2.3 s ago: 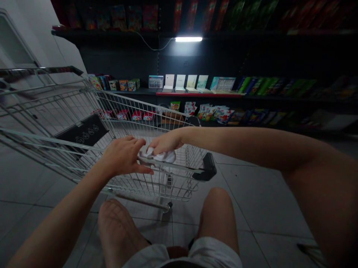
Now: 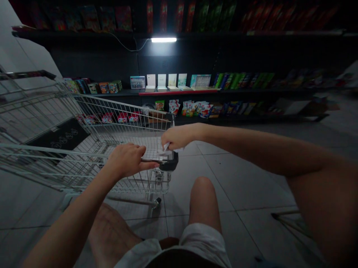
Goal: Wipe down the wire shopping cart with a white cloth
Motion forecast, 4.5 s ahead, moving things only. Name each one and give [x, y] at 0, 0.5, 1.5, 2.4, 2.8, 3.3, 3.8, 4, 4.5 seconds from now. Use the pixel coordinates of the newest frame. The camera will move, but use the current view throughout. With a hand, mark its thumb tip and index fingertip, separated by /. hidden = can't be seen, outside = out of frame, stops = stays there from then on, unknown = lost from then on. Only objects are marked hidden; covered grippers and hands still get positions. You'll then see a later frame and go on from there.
wire shopping cart: [91, 140] [92, 141] [98, 138] [112, 133] [114, 132] [116, 130] [115, 132] [113, 133] [111, 134]
white cloth: [166, 150] [174, 160] [166, 132] [147, 159] [171, 136] [170, 139] [171, 135] [167, 147] [138, 177]
left hand: [158, 165]/[141, 158] [170, 174]/[151, 163] [166, 170]/[150, 167] [138, 164]/[128, 168] [136, 167]/[126, 166] [136, 170]/[125, 168] [138, 169]/[126, 168] stops
right hand: [169, 148]/[169, 151] [179, 163]/[170, 156] [170, 131]/[166, 132] [148, 168]/[146, 159] [168, 144]/[168, 134] [168, 145]/[167, 137] [172, 140]/[170, 135] [164, 152]/[165, 144] [136, 188]/[136, 173]

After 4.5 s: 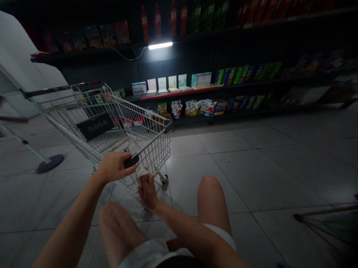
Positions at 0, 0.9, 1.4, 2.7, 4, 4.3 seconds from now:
white cloth: [142, 176] [154, 170] [160, 167] hidden [168, 123] [164, 143]
left hand: [137, 165]/[127, 166] [134, 166]/[125, 166] [137, 165]/[126, 166] [136, 170]/[126, 168] [135, 172]/[126, 174] [154, 153]/[145, 153]

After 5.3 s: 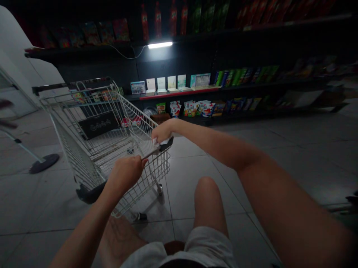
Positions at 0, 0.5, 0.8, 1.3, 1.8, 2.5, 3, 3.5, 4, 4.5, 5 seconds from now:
wire shopping cart: [109, 141] [112, 146] [116, 143] [125, 140] [128, 139] [129, 139] [129, 141] [128, 141] [128, 141] [126, 142] [123, 146]
white cloth: [156, 143] [159, 152] [161, 146] [166, 134] [170, 166] [168, 169] [169, 184] [168, 189] [165, 191] [177, 183] [163, 153]
left hand: [146, 160]/[137, 166] [134, 168]/[124, 175] [132, 166]/[122, 173] [154, 163]/[149, 153] [164, 156]/[155, 162] [165, 157]/[155, 165] [164, 159]/[154, 166] [164, 159]/[153, 166] [164, 160]/[153, 166] [161, 163]/[157, 165] [168, 168]/[161, 165]
right hand: [161, 141]/[159, 145] [153, 153]/[154, 152] unknown

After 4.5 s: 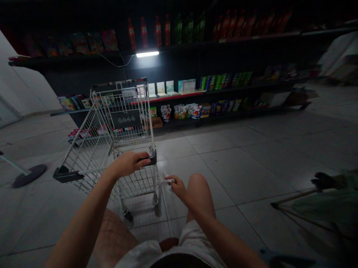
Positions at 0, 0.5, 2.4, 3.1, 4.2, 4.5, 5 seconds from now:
wire shopping cart: [116, 143] [113, 147] [108, 150] [111, 151] [121, 137] [123, 135] [129, 135]
white cloth: [168, 181] [151, 151] [139, 162] [137, 180] [147, 143] [135, 159] [138, 137]
left hand: [150, 160]/[147, 163] [156, 164]/[150, 163] [140, 162]/[132, 166] [129, 166]/[126, 167] [120, 155]/[117, 157] [118, 155]/[115, 157] [114, 157]/[112, 160]
right hand: [171, 182]/[166, 179] [161, 160]/[151, 152] [137, 179]/[134, 164] [138, 190]/[135, 174] [147, 151]/[145, 142] [135, 169]/[134, 157] [134, 148]/[135, 136]

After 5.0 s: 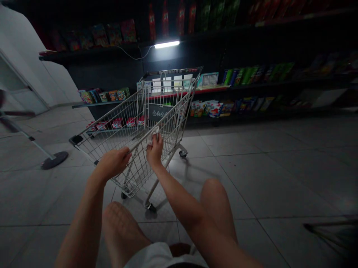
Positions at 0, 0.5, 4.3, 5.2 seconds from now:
wire shopping cart: [147, 132] [154, 132] [154, 132] [157, 136]
white cloth: [154, 135] [139, 138] [141, 169] hidden
left hand: [130, 155]/[128, 158] [129, 157]/[127, 159] [129, 168]/[121, 177] [115, 171]/[107, 180]
right hand: [149, 145]/[151, 133] [148, 149]/[140, 138] [130, 137]/[139, 148] unknown

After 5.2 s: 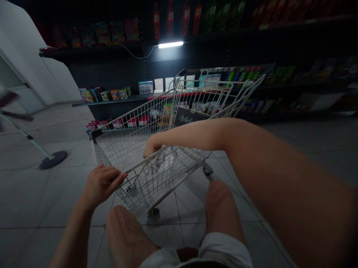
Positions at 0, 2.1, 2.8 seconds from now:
wire shopping cart: [168, 138] [175, 144] [174, 145]
left hand: [125, 175]/[116, 184] [150, 162]/[137, 170] [148, 162]/[136, 170]

